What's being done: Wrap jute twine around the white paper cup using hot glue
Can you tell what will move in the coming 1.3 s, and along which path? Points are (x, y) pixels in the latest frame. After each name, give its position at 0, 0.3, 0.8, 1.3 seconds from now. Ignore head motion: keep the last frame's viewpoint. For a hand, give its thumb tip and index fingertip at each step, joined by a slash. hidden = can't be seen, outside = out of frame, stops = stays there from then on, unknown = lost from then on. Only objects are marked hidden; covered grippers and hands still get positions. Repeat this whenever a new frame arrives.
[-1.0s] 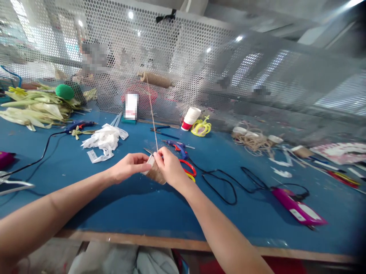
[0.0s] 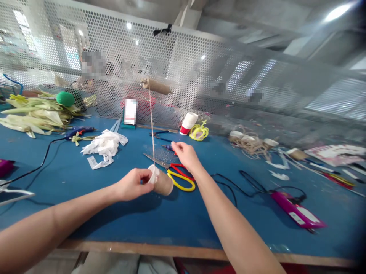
twine-wrapped white paper cup: (161, 182) (167, 193) (175, 220) (158, 174)
jute twine strand: (152, 128) (155, 128) (151, 135) (151, 130)
left hand: (153, 183)/(152, 183) (156, 198)/(157, 200) (162, 219)/(159, 212) (156, 180)/(154, 177)
right hand: (171, 143)/(172, 148) (154, 119)/(150, 122) (151, 192)/(149, 193) (173, 146)/(174, 143)

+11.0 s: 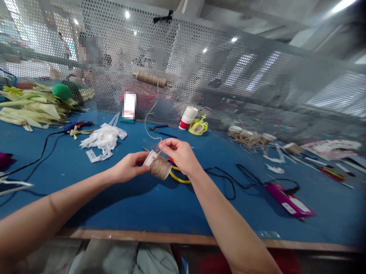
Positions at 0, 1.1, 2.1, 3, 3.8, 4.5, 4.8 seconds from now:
twine-wrapped white paper cup: (158, 166) (162, 166) (152, 165) (162, 189) (156, 167) (153, 166) (153, 164)
blue hot glue gun: hidden (180, 145) (180, 145) (180, 145) (179, 147) (184, 144) (180, 156)
jute twine strand: (146, 122) (148, 121) (145, 120) (138, 124) (154, 119) stops
left hand: (152, 169)/(158, 159) (151, 170)/(158, 157) (155, 168)/(154, 167) (158, 192)/(156, 196) (154, 168)/(155, 165) (150, 169)/(151, 169) (149, 167)/(150, 168)
right hand: (159, 145)/(160, 147) (158, 148)/(160, 152) (152, 154)/(152, 157) (134, 120)/(136, 122) (179, 150)/(181, 150) (177, 154)/(176, 154) (172, 164)/(178, 173)

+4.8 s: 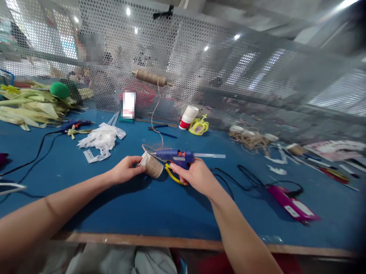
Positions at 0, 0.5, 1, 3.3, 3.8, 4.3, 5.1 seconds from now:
blue hot glue gun: (179, 158) (174, 164) (174, 164) (177, 160) (176, 165) (179, 162) (178, 162)
right hand: (171, 165)/(177, 175) (169, 170)/(168, 172) (170, 171)/(169, 176) (171, 166)/(181, 178) (171, 171)/(173, 178) (173, 168)/(174, 174) (172, 168)/(175, 175)

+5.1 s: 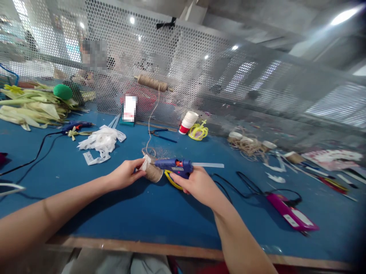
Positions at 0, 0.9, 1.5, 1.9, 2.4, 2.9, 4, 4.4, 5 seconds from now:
twine-wrapped white paper cup: (152, 170) (152, 170) (152, 170) (152, 171) (152, 170) (152, 169) (151, 169) (151, 169) (158, 175)
blue hot glue gun: (177, 167) (177, 164) (178, 164) (178, 166) (177, 165) (179, 161) (183, 153) stops
left hand: (146, 172)/(149, 170) (145, 172)/(147, 172) (145, 172)/(147, 172) (145, 172)/(147, 171) (145, 172)/(147, 172) (145, 171)/(147, 170) (146, 174)/(143, 178) (146, 174)/(144, 177) (150, 173)/(150, 174)
right hand: (172, 172)/(174, 180) (172, 170)/(184, 186) (172, 171)/(184, 185) (171, 173)/(179, 183) (170, 173)/(176, 181) (172, 168)/(176, 175) (145, 154)/(143, 154) (152, 155)/(152, 154) (163, 153)/(163, 154)

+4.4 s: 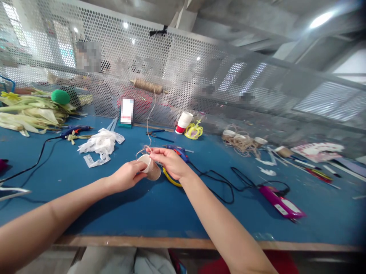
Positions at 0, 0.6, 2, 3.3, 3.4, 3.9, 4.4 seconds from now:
twine-wrapped white paper cup: (150, 168) (157, 173) (158, 171) (150, 170) (150, 170) (155, 170) (154, 169)
left hand: (146, 173)/(144, 176) (150, 172)/(149, 173) (150, 173)/(149, 174) (153, 180)/(152, 174) (153, 179)/(151, 172) (151, 172)/(146, 174) (148, 170)/(146, 174)
right hand: (151, 154)/(150, 154) (160, 152)/(161, 154) (159, 153)/(160, 158) (153, 159)/(153, 162) (152, 160)/(153, 163) (158, 154)/(158, 153) (173, 149)/(175, 152)

